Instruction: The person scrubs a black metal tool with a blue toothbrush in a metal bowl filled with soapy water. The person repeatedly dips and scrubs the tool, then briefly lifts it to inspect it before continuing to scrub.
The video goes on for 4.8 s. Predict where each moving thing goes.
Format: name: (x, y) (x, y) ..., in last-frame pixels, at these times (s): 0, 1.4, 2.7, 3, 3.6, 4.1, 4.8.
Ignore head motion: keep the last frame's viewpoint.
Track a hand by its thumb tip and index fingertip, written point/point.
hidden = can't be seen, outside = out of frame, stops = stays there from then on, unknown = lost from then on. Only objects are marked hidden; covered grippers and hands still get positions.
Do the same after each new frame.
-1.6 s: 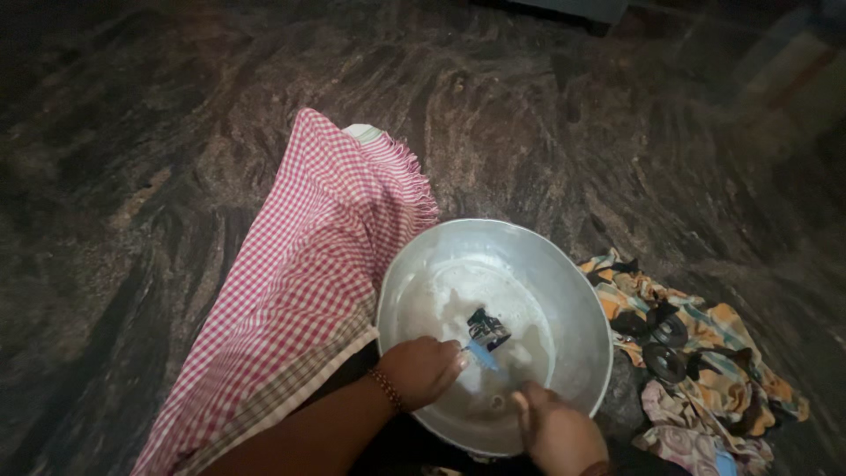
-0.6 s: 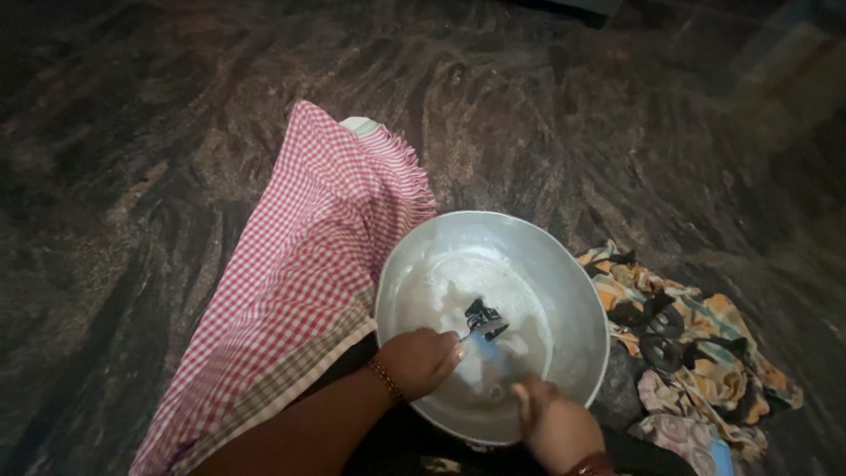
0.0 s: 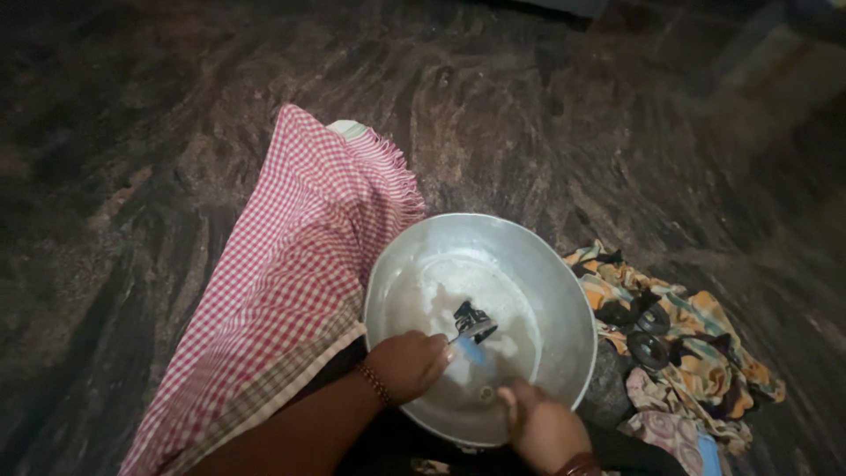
blue toothbrush: (481, 364) (571, 314) (541, 317) (529, 339) (479, 397) (490, 386) (617, 441)
black metal stove ring: (471, 327) (468, 326) (446, 286) (449, 322) (453, 317) (458, 315) (458, 311)
left hand: (447, 357)/(435, 353) (428, 376)/(440, 369) (418, 332)/(438, 308) (441, 359)/(443, 354) (442, 328)/(430, 330) (442, 329)/(427, 326) (441, 326)/(426, 322)
right hand: (508, 390)/(516, 391) (577, 344)/(574, 346) (568, 355)/(556, 324) (567, 370)/(548, 343) (514, 404)/(499, 399) (533, 397)/(531, 390) (674, 418)/(675, 402)

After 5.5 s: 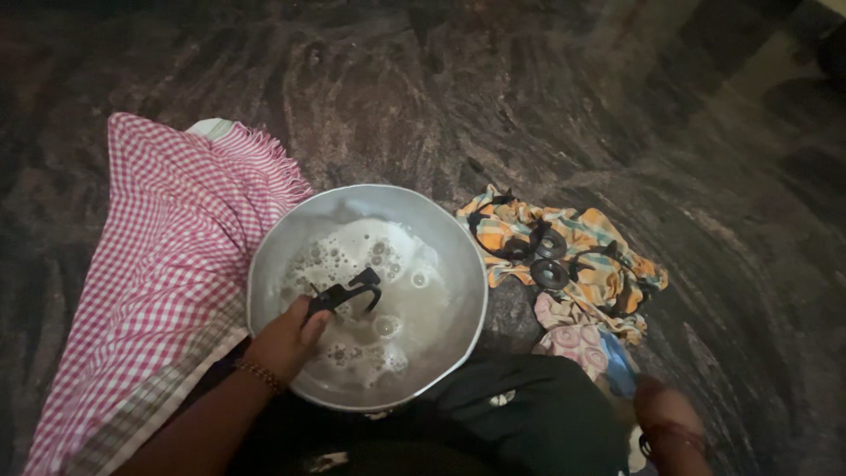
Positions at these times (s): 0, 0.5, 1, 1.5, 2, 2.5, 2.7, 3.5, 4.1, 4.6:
blue toothbrush: (627, 381) (555, 332) (471, 276) (405, 296) (382, 312) (411, 299) (394, 310) (401, 301) (405, 298) (365, 303)
left hand: (326, 313)/(314, 313) (335, 308)/(322, 306) (342, 315)/(327, 315) stops
right hand: (641, 383)/(643, 388) (594, 335)/(601, 334) (485, 295)/(488, 282) (432, 337)/(417, 309) (429, 343)/(406, 313) (429, 344)/(417, 315) (428, 346)/(416, 317) (430, 346)/(414, 312) (424, 340)/(411, 310) (407, 345)/(379, 304)

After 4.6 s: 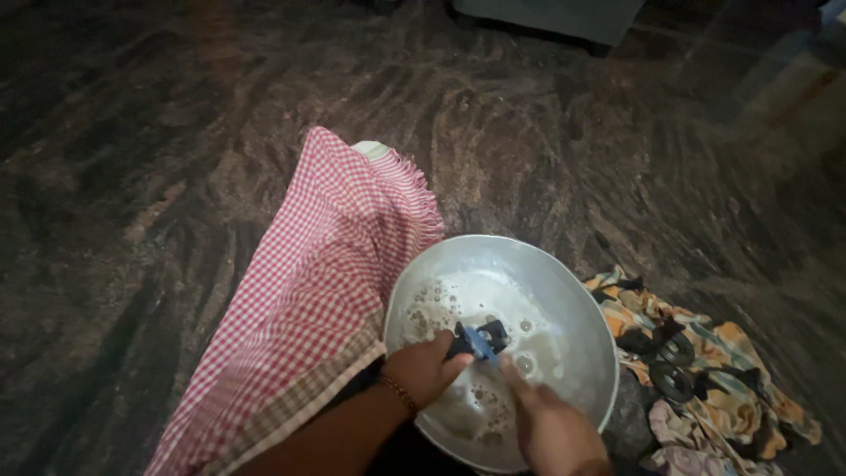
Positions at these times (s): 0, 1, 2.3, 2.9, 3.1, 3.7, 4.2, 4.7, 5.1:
right hand: (525, 409)/(504, 358) (533, 412)/(513, 366) (511, 393)/(496, 355) (509, 397)/(496, 356) (527, 419)/(505, 369) (527, 415)/(505, 365) (526, 406)/(511, 360) (526, 407)/(509, 361) (529, 415)/(518, 370)

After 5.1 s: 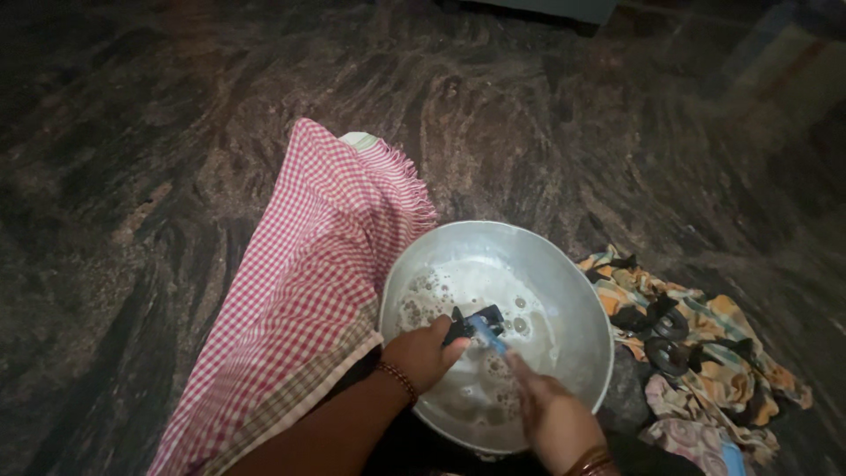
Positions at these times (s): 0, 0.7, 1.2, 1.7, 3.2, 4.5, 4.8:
blue toothbrush: (496, 344) (583, 337) (577, 331) (576, 332) (585, 333) (801, 373) (754, 382)
black metal stove ring: (475, 325) (479, 330) (497, 318) (483, 341) (506, 343) (669, 302) (669, 302)
black metal stove ring: (726, 376) (726, 376) (726, 376) (726, 376) (726, 376) (742, 382) (725, 409)
left hand: (464, 343)/(442, 337) (463, 373)/(464, 369) (485, 374)/(480, 345) (488, 378)/(479, 375) (516, 284)/(501, 299) (466, 321)/(463, 312) (466, 324)/(464, 317)
right hand: (526, 396)/(514, 353) (591, 375)/(593, 348) (584, 362)/(587, 340) (585, 365)/(586, 343) (584, 350)/(564, 364) (757, 375)/(767, 388) (735, 396)/(744, 416)

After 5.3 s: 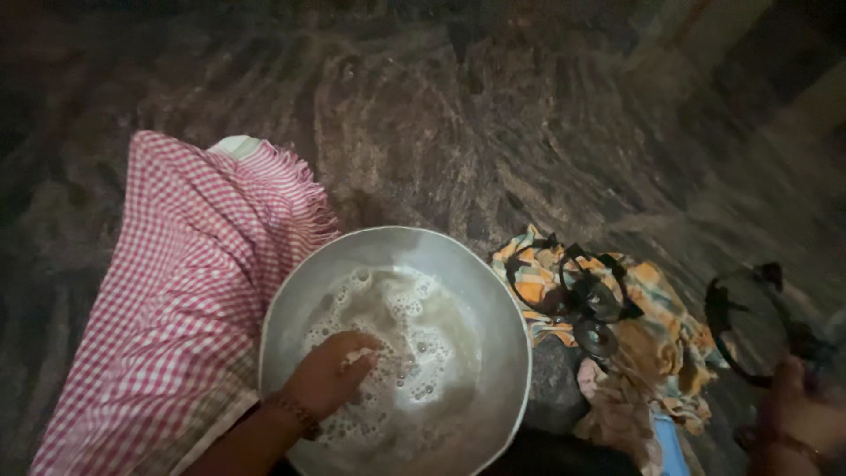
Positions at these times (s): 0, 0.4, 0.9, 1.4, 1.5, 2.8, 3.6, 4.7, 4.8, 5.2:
blue toothbrush: (813, 354) (564, 301) (471, 346) (485, 365) (482, 356) outside outside (412, 382) (431, 375) (405, 386)
black metal stove ring: (759, 327) (481, 356) (336, 422) (347, 406) (355, 399) (377, 398) (364, 405) (351, 406) (354, 410) (359, 413)
left hand: (372, 357)/(375, 349) (407, 416)/(383, 331) (356, 390)/(340, 399) (355, 384)/(337, 399) (356, 388)/(343, 390) (358, 384)/(339, 376) (358, 391)/(337, 379) (368, 396)/(352, 373) (370, 397)/(352, 376) (371, 398)/(352, 384)
right hand: (791, 367)/(795, 376) (547, 350)/(545, 349) (494, 385)/(488, 357) (520, 408)/(514, 377) (513, 407)/(505, 379) outside outside (461, 436)/(445, 400) (465, 434)/(447, 396) (457, 442)/(437, 402)

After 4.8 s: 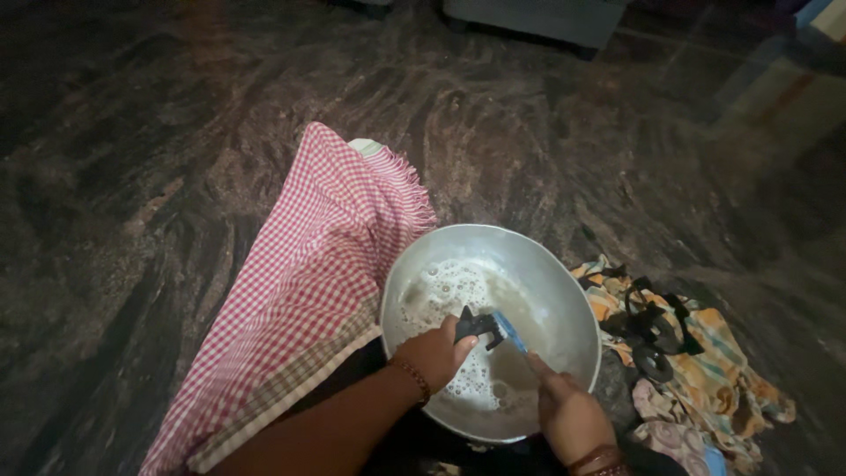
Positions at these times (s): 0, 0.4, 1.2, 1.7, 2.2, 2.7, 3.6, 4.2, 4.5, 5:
blue toothbrush: (516, 340) (494, 343) (502, 344) (504, 346) (501, 343) (493, 336) (503, 346) (493, 350) (511, 354) (506, 348)
black metal stove ring: (478, 328) (482, 327) (483, 330) (483, 329) (485, 332) (481, 335) (469, 329) (470, 332) (468, 337) (497, 332)
left hand: (472, 339)/(453, 326) (474, 339)/(453, 331) (475, 341)/(454, 333) (476, 340)/(456, 336) (477, 343)/(455, 340) (474, 346)/(453, 341) (456, 348)/(439, 341) (456, 349)/(438, 334) (469, 345)/(440, 296) (487, 339)/(473, 336)
right hand: (539, 392)/(527, 359) (533, 395)/(519, 360) (531, 391)/(520, 357) (533, 391)/(524, 359) (527, 385)/(516, 353) (520, 394)/(510, 358) (528, 391)/(519, 361) (524, 395)/(511, 360) (533, 388)/(525, 366) (531, 397)/(522, 363)

